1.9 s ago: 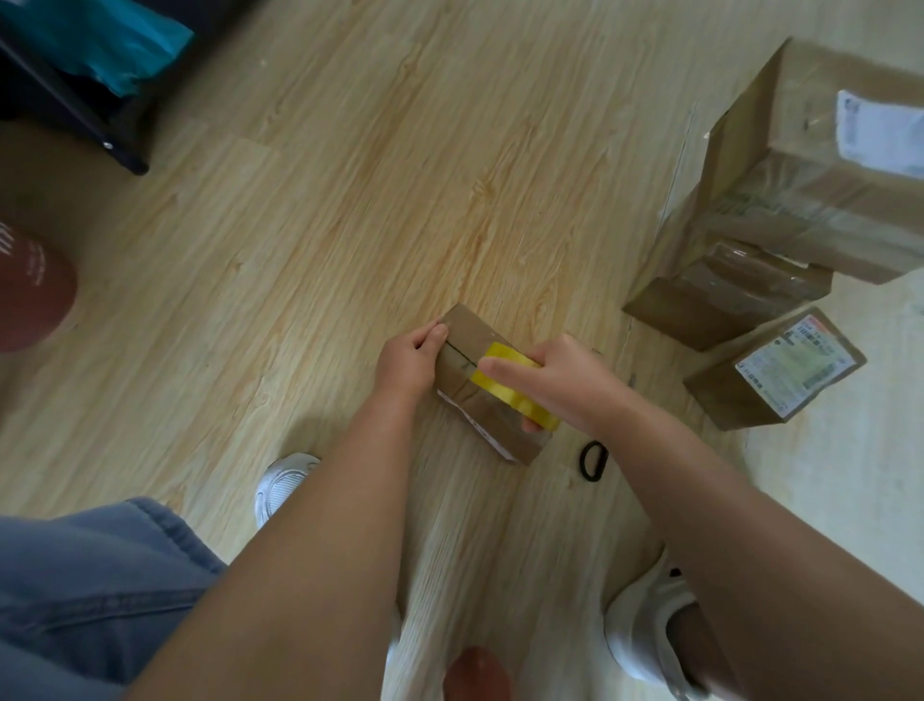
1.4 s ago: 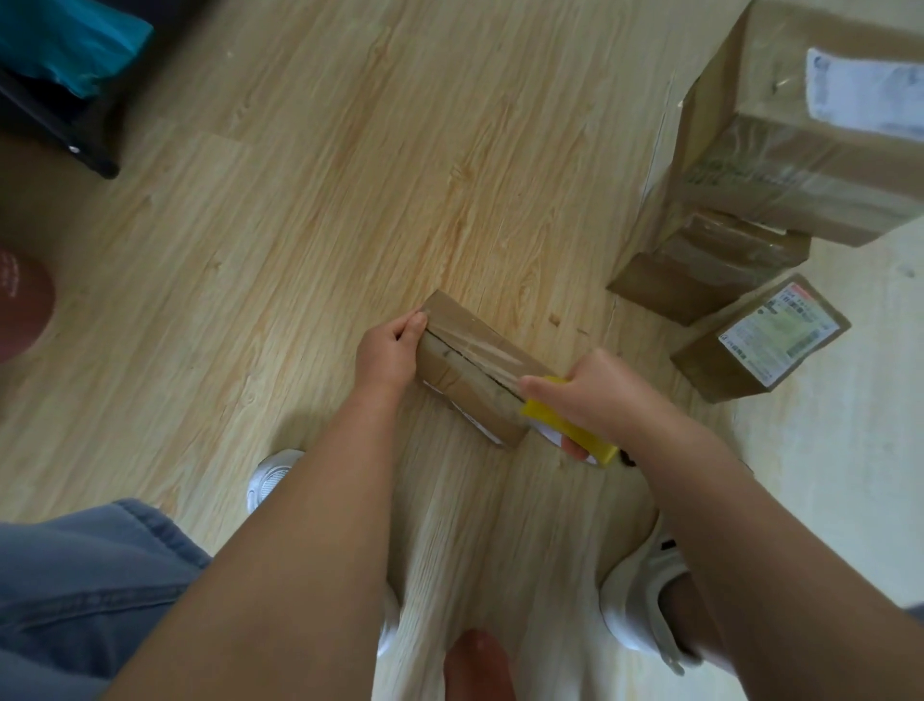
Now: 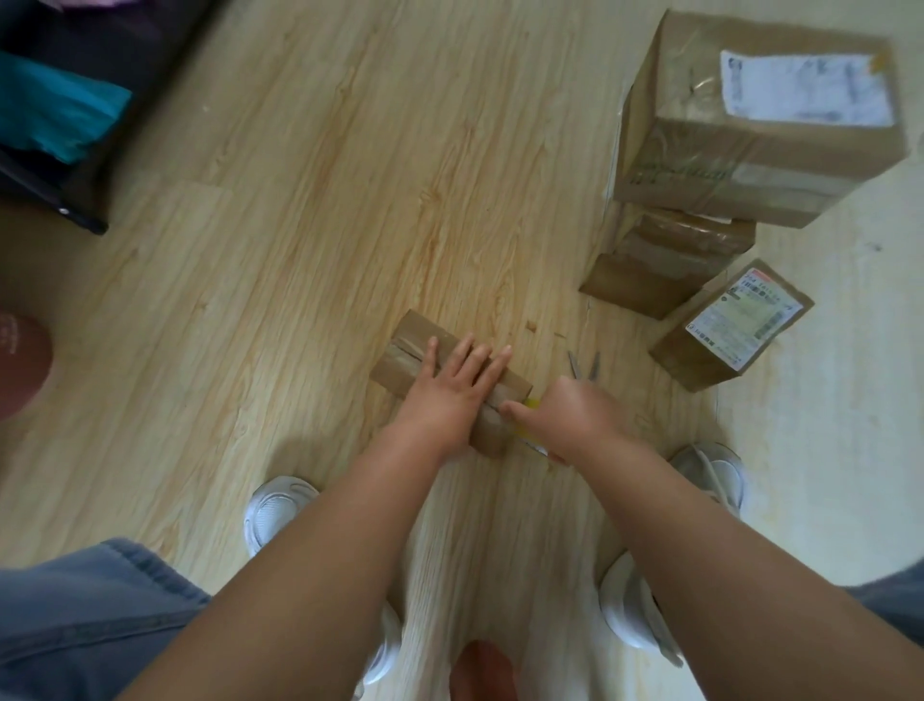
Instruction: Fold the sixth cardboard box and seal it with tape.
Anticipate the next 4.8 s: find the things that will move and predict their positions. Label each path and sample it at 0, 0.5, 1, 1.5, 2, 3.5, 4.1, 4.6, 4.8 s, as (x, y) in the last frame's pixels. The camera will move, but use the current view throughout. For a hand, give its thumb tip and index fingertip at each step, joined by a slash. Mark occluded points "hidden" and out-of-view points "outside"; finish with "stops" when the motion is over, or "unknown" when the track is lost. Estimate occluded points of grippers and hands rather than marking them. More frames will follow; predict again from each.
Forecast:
small cardboard box with white label: (450, 382) (433, 366) (432, 364) (420, 359) (441, 376) (445, 389) (420, 384) (451, 374) (439, 366)
yellow tape roll: (537, 423) (535, 402) (529, 407) (527, 393) (564, 402) (534, 419) (522, 413) (492, 355) (522, 383)
left hand: (458, 421)/(503, 339) (454, 402)/(469, 326) (457, 398)/(473, 315) (469, 423)/(478, 315) (438, 423)/(449, 294) (482, 432)/(456, 324) (464, 422)/(479, 321) (436, 415)/(435, 291) (414, 409)/(408, 292)
right hand: (504, 398)/(548, 431) (515, 380)/(546, 412) (504, 383)/(531, 410) (495, 381)/(525, 404) (516, 358)/(571, 381) (489, 388)/(552, 403) (481, 396)/(522, 419) (473, 338)/(510, 358) (468, 366)/(528, 380)

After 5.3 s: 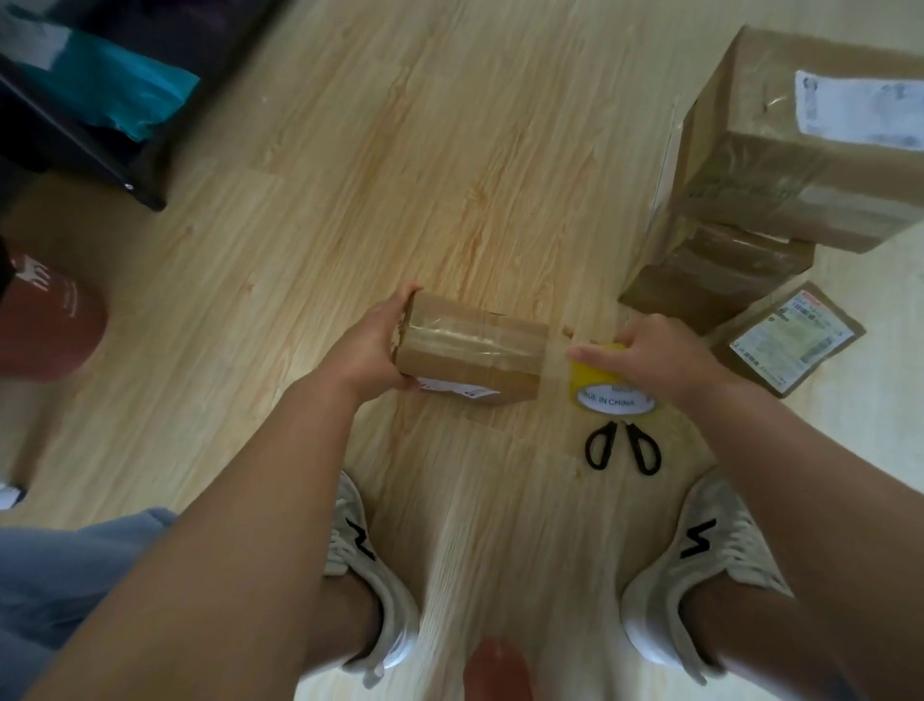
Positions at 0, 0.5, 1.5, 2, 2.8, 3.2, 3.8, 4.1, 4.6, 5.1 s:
small cardboard box with white label: (471, 348) (463, 351) (456, 351) (461, 341) (508, 351) (490, 352) (469, 357) (448, 354) (474, 361) (481, 363)
yellow tape roll: (612, 380) (572, 362) (555, 366) (569, 356) (623, 355) (606, 365) (553, 363) (548, 368) (552, 351) (577, 373)
left hand: (421, 387)/(422, 284) (414, 394)/(404, 297) (483, 379)/(475, 305) (512, 390)/(509, 282) (487, 396)/(484, 281) (457, 398)/(457, 285) (441, 380)/(446, 263) (490, 385)/(507, 288) (459, 399)/(469, 278) (438, 398)/(448, 283)
right hand: (569, 350)/(642, 360) (539, 336)/(580, 351) (530, 337)/(564, 353) (526, 335)/(569, 361) (580, 320)/(652, 334) (568, 342)/(629, 362) (522, 341)/(558, 357) (515, 356)/(555, 374) (522, 322)/(574, 345) (535, 347)/(608, 361)

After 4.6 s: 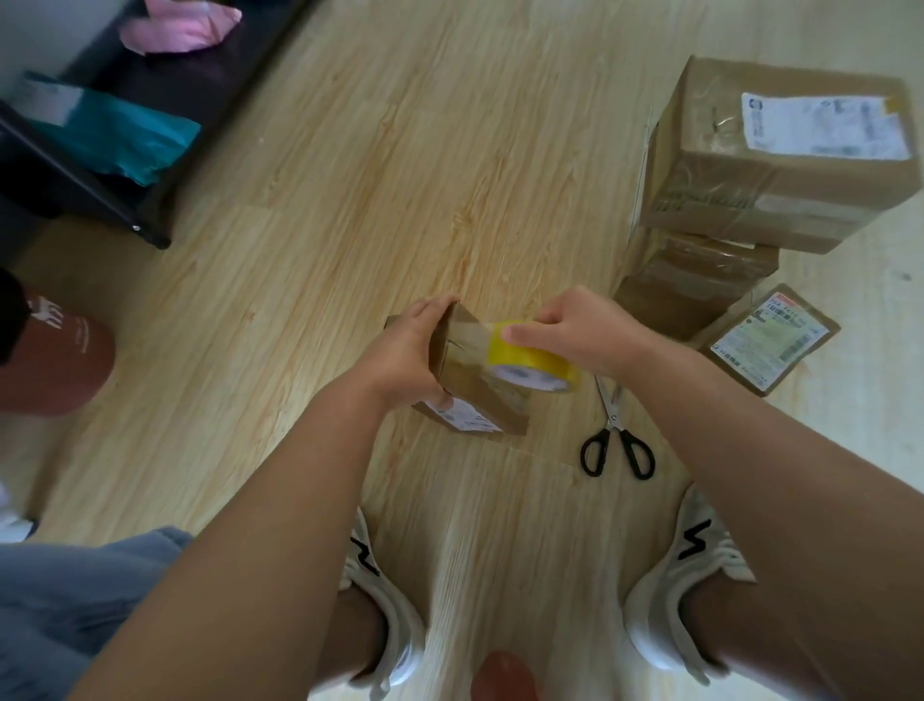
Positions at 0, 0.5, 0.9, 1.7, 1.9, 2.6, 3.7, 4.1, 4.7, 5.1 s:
small cardboard box with white label: (462, 373) (470, 375) (472, 382) (471, 408) (454, 403) (439, 401) (434, 404) (435, 411) stops
yellow tape roll: (530, 358) (556, 378) (577, 401) (567, 425) (552, 405) (536, 364) stops
black-handled scissors: (614, 431) (614, 431) (614, 431) (614, 431) (614, 431) (614, 431) (609, 406) (584, 406) (582, 346) (573, 342)
left hand: (449, 410)/(454, 295) (429, 410)/(434, 300) (421, 416)/(424, 317) (528, 465)/(522, 362) (525, 448)/(501, 358) (527, 410)/(479, 337) (506, 397)/(484, 350) (503, 402)/(477, 349) (508, 411)/(487, 350) (505, 410)/(485, 351)
right hand: (503, 333)/(553, 352) (518, 356)/(586, 366) (541, 372)/(605, 379) (531, 405)/(578, 419) (524, 392)/(564, 408) (531, 337)/(543, 318) (590, 433)/(590, 438) (551, 439)/(561, 443) (538, 356)/(552, 364) (530, 359)/(539, 360)

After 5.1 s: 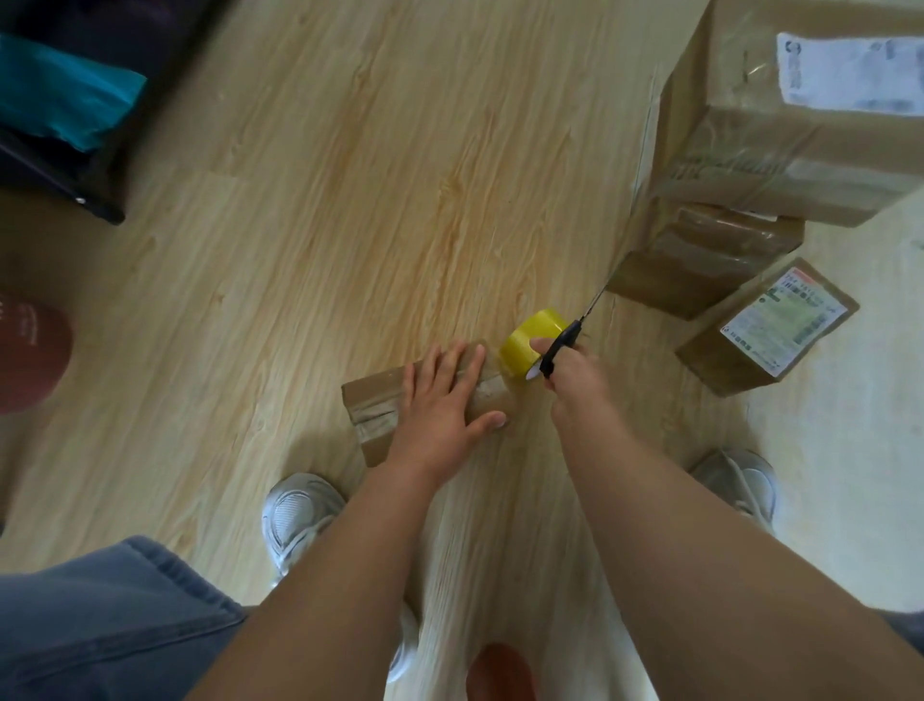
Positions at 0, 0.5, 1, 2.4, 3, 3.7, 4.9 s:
yellow tape roll: (534, 344) (528, 356) (528, 356) (520, 304) (548, 326) (579, 358) (603, 378)
black-handled scissors: (575, 330) (582, 375) (542, 429) (530, 406) (605, 403) (625, 436) (625, 436)
left hand: (500, 404)/(478, 339) (493, 399)/(472, 333) (485, 405)/(457, 333) (506, 304)/(503, 298) (532, 312)/(540, 309) (539, 327)/(491, 266) (479, 413)/(437, 328)
right hand: (526, 346)/(537, 347) (550, 369)/(571, 416) (521, 424)/(545, 474) (504, 417)/(550, 443) (616, 417)/(625, 414) (572, 389)/(579, 351) (602, 395)/(609, 383)

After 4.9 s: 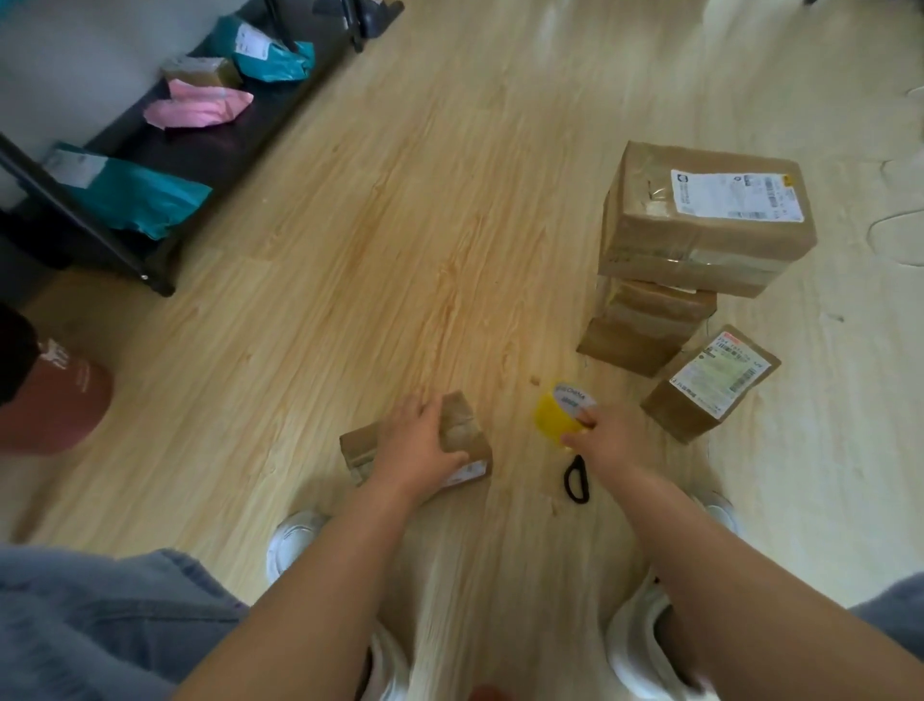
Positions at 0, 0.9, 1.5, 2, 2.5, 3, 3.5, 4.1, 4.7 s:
small cardboard box with white label: (416, 447) (450, 369) (487, 323) (481, 274) (509, 282) (488, 311) (485, 276) (498, 280) (470, 306)
yellow tape roll: (566, 415) (589, 450) stops
left hand: (465, 445)/(432, 375) (465, 409)/(436, 311) (484, 337)/(445, 263) (424, 241)/(450, 279) (443, 242)/(450, 264) (425, 278)/(450, 316) (429, 330)/(447, 285) (517, 373)/(443, 258) (451, 293)/(470, 301)
right hand: (568, 432)/(575, 424) (514, 322)/(518, 274) (563, 220)/(542, 239) (534, 277)/(535, 242) (577, 232)/(544, 285) (559, 259)/(535, 290) (554, 343)/(555, 285) (533, 350)/(556, 267) (527, 328)/(533, 308)

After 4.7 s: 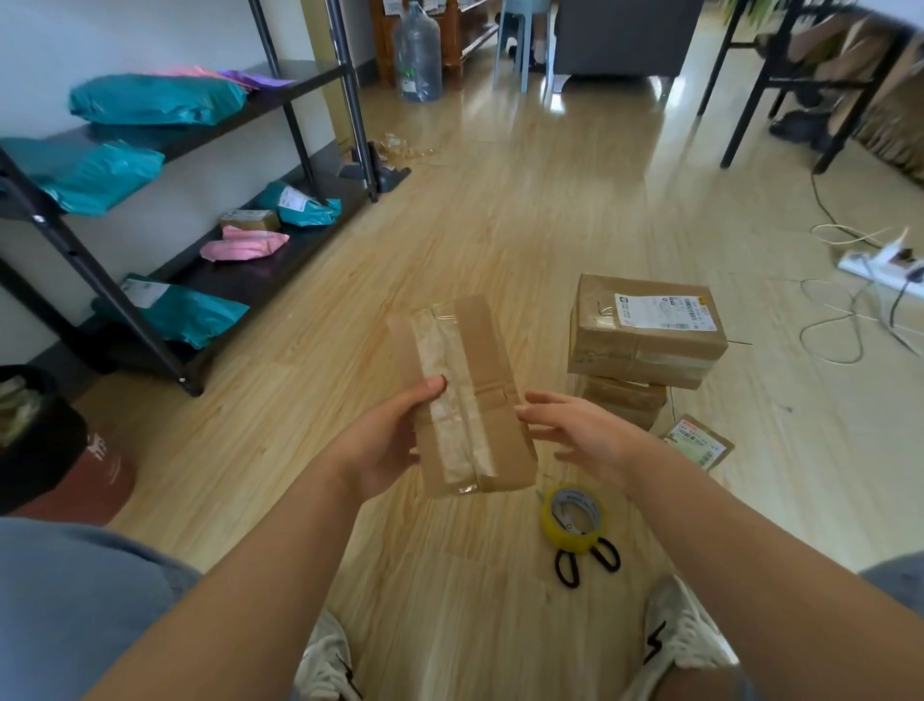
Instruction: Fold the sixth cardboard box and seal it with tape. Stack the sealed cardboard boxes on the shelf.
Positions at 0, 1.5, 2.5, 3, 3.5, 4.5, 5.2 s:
small cardboard box with white label: (465, 396) (478, 415) (450, 405) (478, 395) (475, 391) (458, 402) (466, 356)
left hand: (449, 383)/(464, 391) (447, 385)/(439, 411) (442, 402)/(450, 411) (446, 404)/(430, 397) (448, 385)/(450, 396) (424, 389)/(437, 399) (458, 368)/(453, 368)
right hand: (507, 410)/(514, 397) (492, 392)/(495, 389) (500, 409)/(515, 382) (510, 400)/(506, 403) (495, 413)/(494, 404) (488, 404)/(506, 391) (479, 378)/(483, 369)

